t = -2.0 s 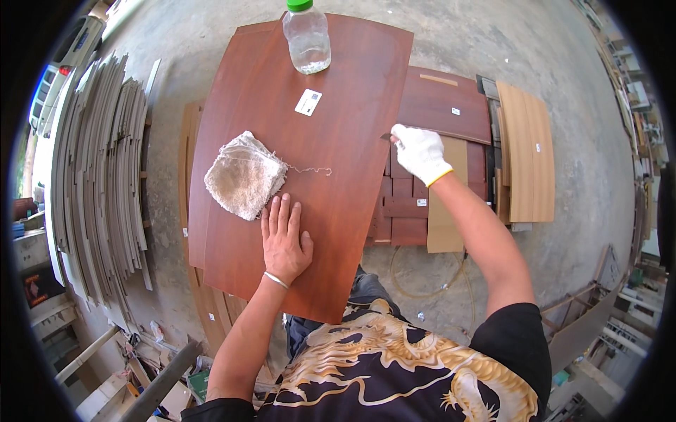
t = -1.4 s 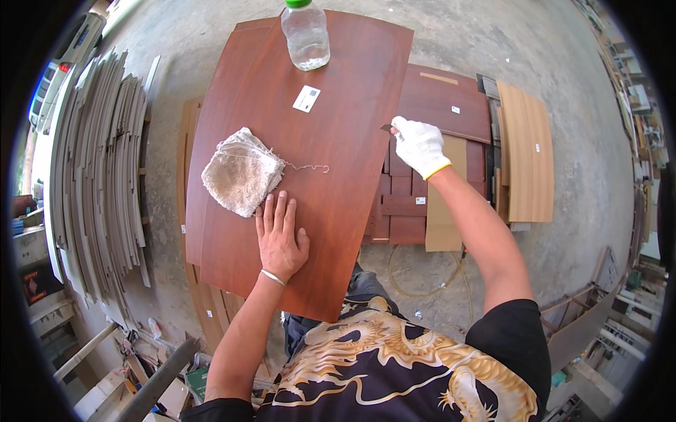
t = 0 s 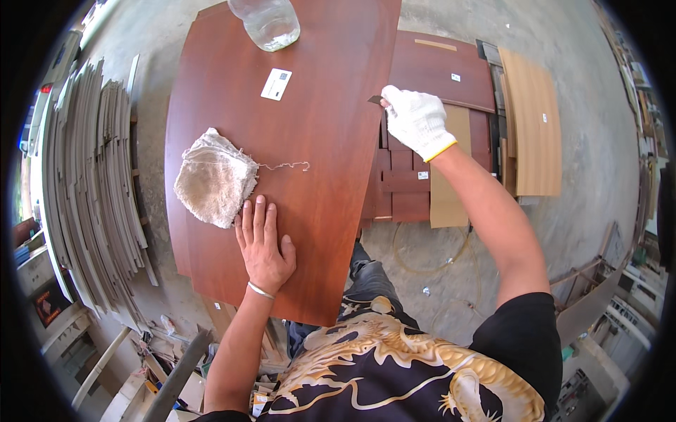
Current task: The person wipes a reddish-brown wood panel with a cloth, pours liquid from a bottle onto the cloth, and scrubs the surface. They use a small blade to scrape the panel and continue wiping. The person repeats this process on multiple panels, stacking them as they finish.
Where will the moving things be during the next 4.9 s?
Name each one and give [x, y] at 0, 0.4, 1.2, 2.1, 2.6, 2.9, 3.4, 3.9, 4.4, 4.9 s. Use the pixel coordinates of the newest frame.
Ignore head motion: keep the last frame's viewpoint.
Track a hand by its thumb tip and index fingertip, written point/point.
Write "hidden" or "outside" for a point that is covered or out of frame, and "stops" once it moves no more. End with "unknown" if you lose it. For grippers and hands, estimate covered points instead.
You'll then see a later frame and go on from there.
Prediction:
small metal scraper blade: [377, 100] [373, 123] [388, 118] [380, 125] [390, 150] [362, 203] [348, 217] hidden hidden hidden
stained white cloth: [215, 179] [215, 179] [215, 179] [215, 179] [215, 179] [215, 179] [215, 179] [215, 179] [220, 158] [379, 27]
right hand: [387, 101]/[392, 103] [385, 120]/[389, 120] [393, 126]/[393, 129] [384, 131]/[386, 134] [385, 154]/[385, 158] [368, 200]/[364, 201] [347, 215]/[346, 214] [360, 206]/[361, 204] [218, 204]/[214, 163] [398, 43]/[408, 28]

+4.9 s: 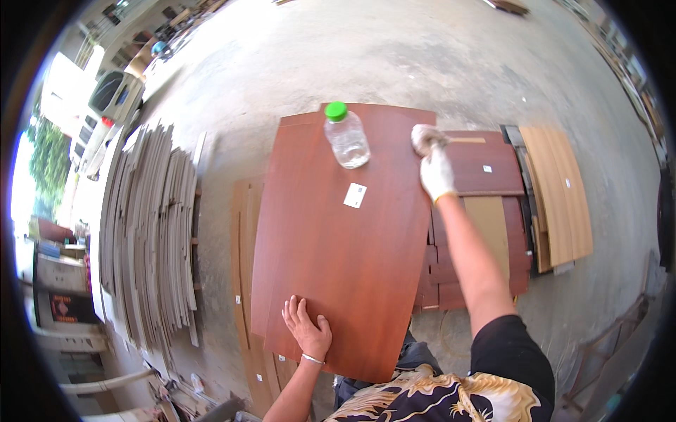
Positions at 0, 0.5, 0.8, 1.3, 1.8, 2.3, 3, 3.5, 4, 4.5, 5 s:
stained white cloth: [427, 139] [335, 108] [355, 111] [542, 214] [495, 301] [488, 295] [493, 345] [387, 290] [292, 281] [460, 253] [436, 278]
clear plastic bottle with green cap: [346, 137] [350, 149] [357, 144] [525, 244] [477, 322] [471, 316] [463, 350] [361, 325] [295, 306] [324, 282] [325, 290]
reddish-brown wood panel: [349, 234] [340, 240] [337, 248] [338, 258] [331, 289] [288, 227] [340, 242] [340, 250] [337, 256] stops
left hand: [328, 312]/[313, 294] [334, 312]/[316, 294] [422, 295]/[404, 268] [382, 326]/[373, 301] [330, 368]/[324, 345] [178, 307]/[168, 304] [271, 220]/[259, 228] [265, 281]/[250, 266] [336, 299]/[310, 271] [341, 287]/[321, 263] [324, 284]/[318, 270]
right hand: [442, 153]/[448, 138] [348, 128]/[332, 118] [364, 122]/[351, 112] [545, 219]/[538, 211] [501, 309]/[497, 297] [488, 307]/[488, 296] [488, 366]/[498, 351] [398, 322]/[389, 302] [301, 302]/[290, 286] [508, 271]/[466, 239] [459, 295]/[445, 269]

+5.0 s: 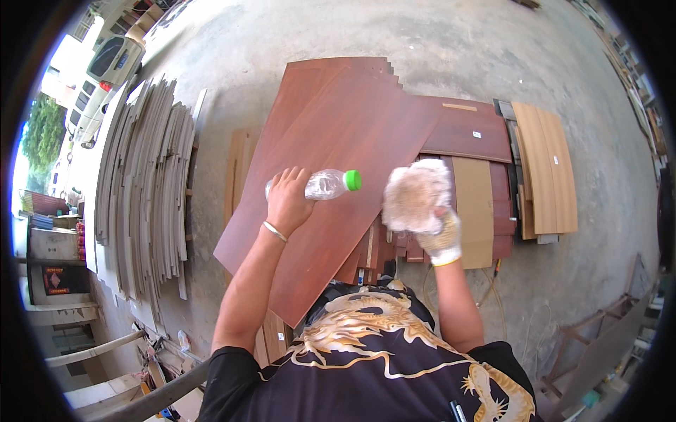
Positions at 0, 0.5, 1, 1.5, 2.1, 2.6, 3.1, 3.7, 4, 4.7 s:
stained white cloth: [416, 196] [363, 176] [409, 168] [375, 186] [431, 103] [392, 86] [372, 77] [378, 76] [393, 89] [434, 108]
clear plastic bottle with green cap: [316, 186] [299, 180] [285, 150] [308, 121] stops
reddish-brown wood panel: [333, 185] [333, 185] [333, 185] [334, 169] [343, 158] [335, 165] [335, 160] stops
left hand: [314, 193]/[310, 177] [292, 184]/[298, 178] [299, 166]/[283, 150] [296, 196]/[277, 177] [305, 219]/[305, 197] [304, 225]/[305, 203] [306, 225]/[309, 202] [299, 219]/[301, 199] stops
right hand: [438, 209]/[424, 188] [388, 173]/[361, 166] [436, 167]/[416, 155] [378, 206]/[366, 184] [418, 118]/[425, 100] [374, 96]/[372, 79] [362, 87]/[358, 74] [381, 98]/[386, 90] [382, 100]/[385, 88] [412, 111]/[417, 97]

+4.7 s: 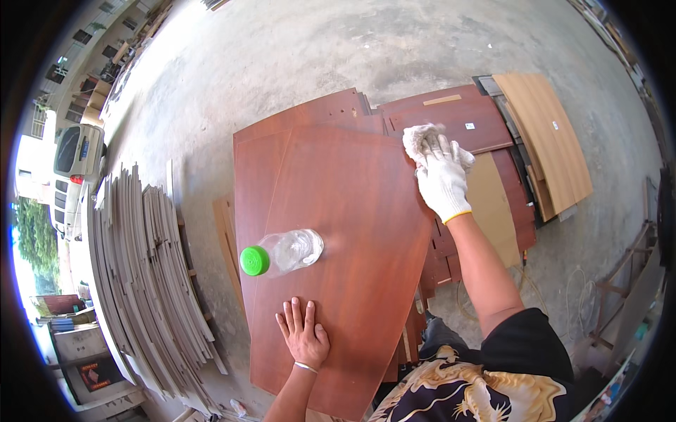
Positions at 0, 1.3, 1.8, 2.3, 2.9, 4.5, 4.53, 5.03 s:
stained white cloth: [433, 147] [421, 142] [399, 138] [314, 115] [365, 138] [440, 306] [434, 301] [422, 256]
clear plastic bottle with green cap: [284, 252] [284, 252] [284, 252] [284, 252] [284, 252] [296, 246] [294, 246] [336, 278]
left hand: [315, 328]/[306, 305] [321, 321]/[314, 298] [321, 321]/[313, 299] [326, 324]/[320, 300] [320, 325]/[317, 300] [300, 256]/[261, 240] [300, 249]/[263, 231] [319, 251]/[318, 241]
right hand: [407, 159]/[408, 137] [405, 161]/[407, 136] [395, 153]/[388, 135] [301, 138]/[302, 122] [363, 157]/[359, 138] [474, 303]/[440, 276] [463, 297]/[438, 272] [458, 246]/[423, 224]

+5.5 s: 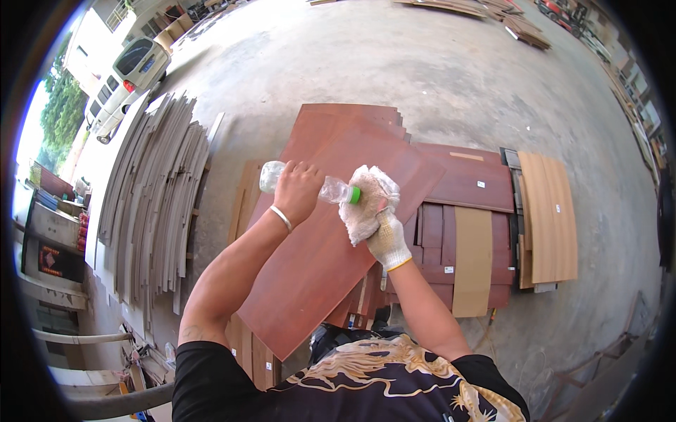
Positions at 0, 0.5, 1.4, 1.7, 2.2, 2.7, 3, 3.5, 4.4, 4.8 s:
stained white cloth: [369, 203] [453, 189] [379, 239] [413, 199] [369, 269] [352, 280] [345, 315] [325, 331] [305, 310] [278, 326]
clear plastic bottle with green cap: [311, 185] [322, 170] [321, 181] stops
reddish-brown wood panel: [333, 227] [333, 227] [333, 227] [333, 227] [337, 245] [332, 252] [329, 251] [322, 247] [309, 252] [305, 251]
left hand: [310, 187]/[314, 184] [329, 181]/[316, 165] [293, 239]/[288, 220] [295, 236]/[290, 217] [302, 229]/[295, 211] [322, 234]/[305, 209] [326, 238]/[312, 211] [327, 234]/[315, 214] [258, 350]/[261, 324] [262, 352]/[263, 327]
right hand: [388, 197]/[367, 188] [461, 189]/[449, 181] [390, 237]/[389, 221] [410, 221]/[409, 201] [367, 296]/[355, 278] [354, 305]/[339, 280] [364, 326]/[346, 319] [324, 343]/[312, 338] [320, 326]/[304, 321] [297, 337]/[283, 334]

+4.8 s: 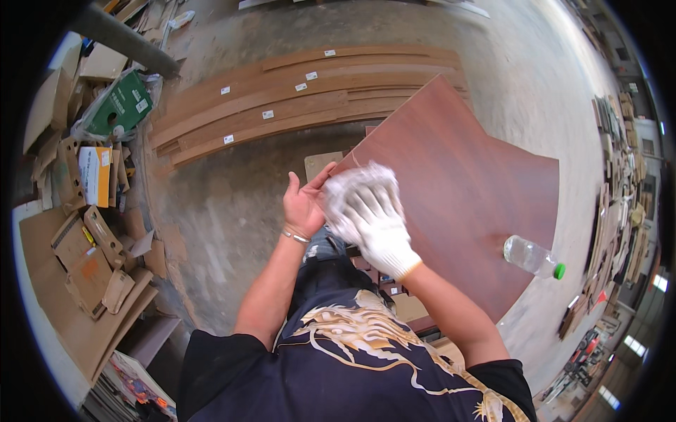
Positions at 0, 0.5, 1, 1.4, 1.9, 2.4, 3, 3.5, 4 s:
stained white cloth: [357, 198] [337, 169] [412, 99] [435, 80] [423, 109] [409, 113] [475, 210] [473, 214] [465, 191]
reddish-brown wood panel: [449, 200] [451, 193] [450, 207] [455, 208] [441, 226] [439, 227] [440, 217] [458, 231] [470, 224]
left hand: [289, 169]/[331, 161] [287, 181]/[322, 173] [311, 183]/[337, 183] [336, 198]/[339, 194] [328, 203]/[330, 198] [350, 193]/[347, 187] [348, 246]/[343, 237] [350, 202]/[349, 195] [352, 252]/[349, 252]
right hand: [355, 231]/[349, 208] [338, 186]/[323, 167] [399, 120]/[391, 104] [407, 91]/[408, 90] [423, 119]/[427, 101] [409, 133]/[416, 114] [466, 223]/[478, 212] [458, 216]/[468, 202] [453, 199]/[462, 186]

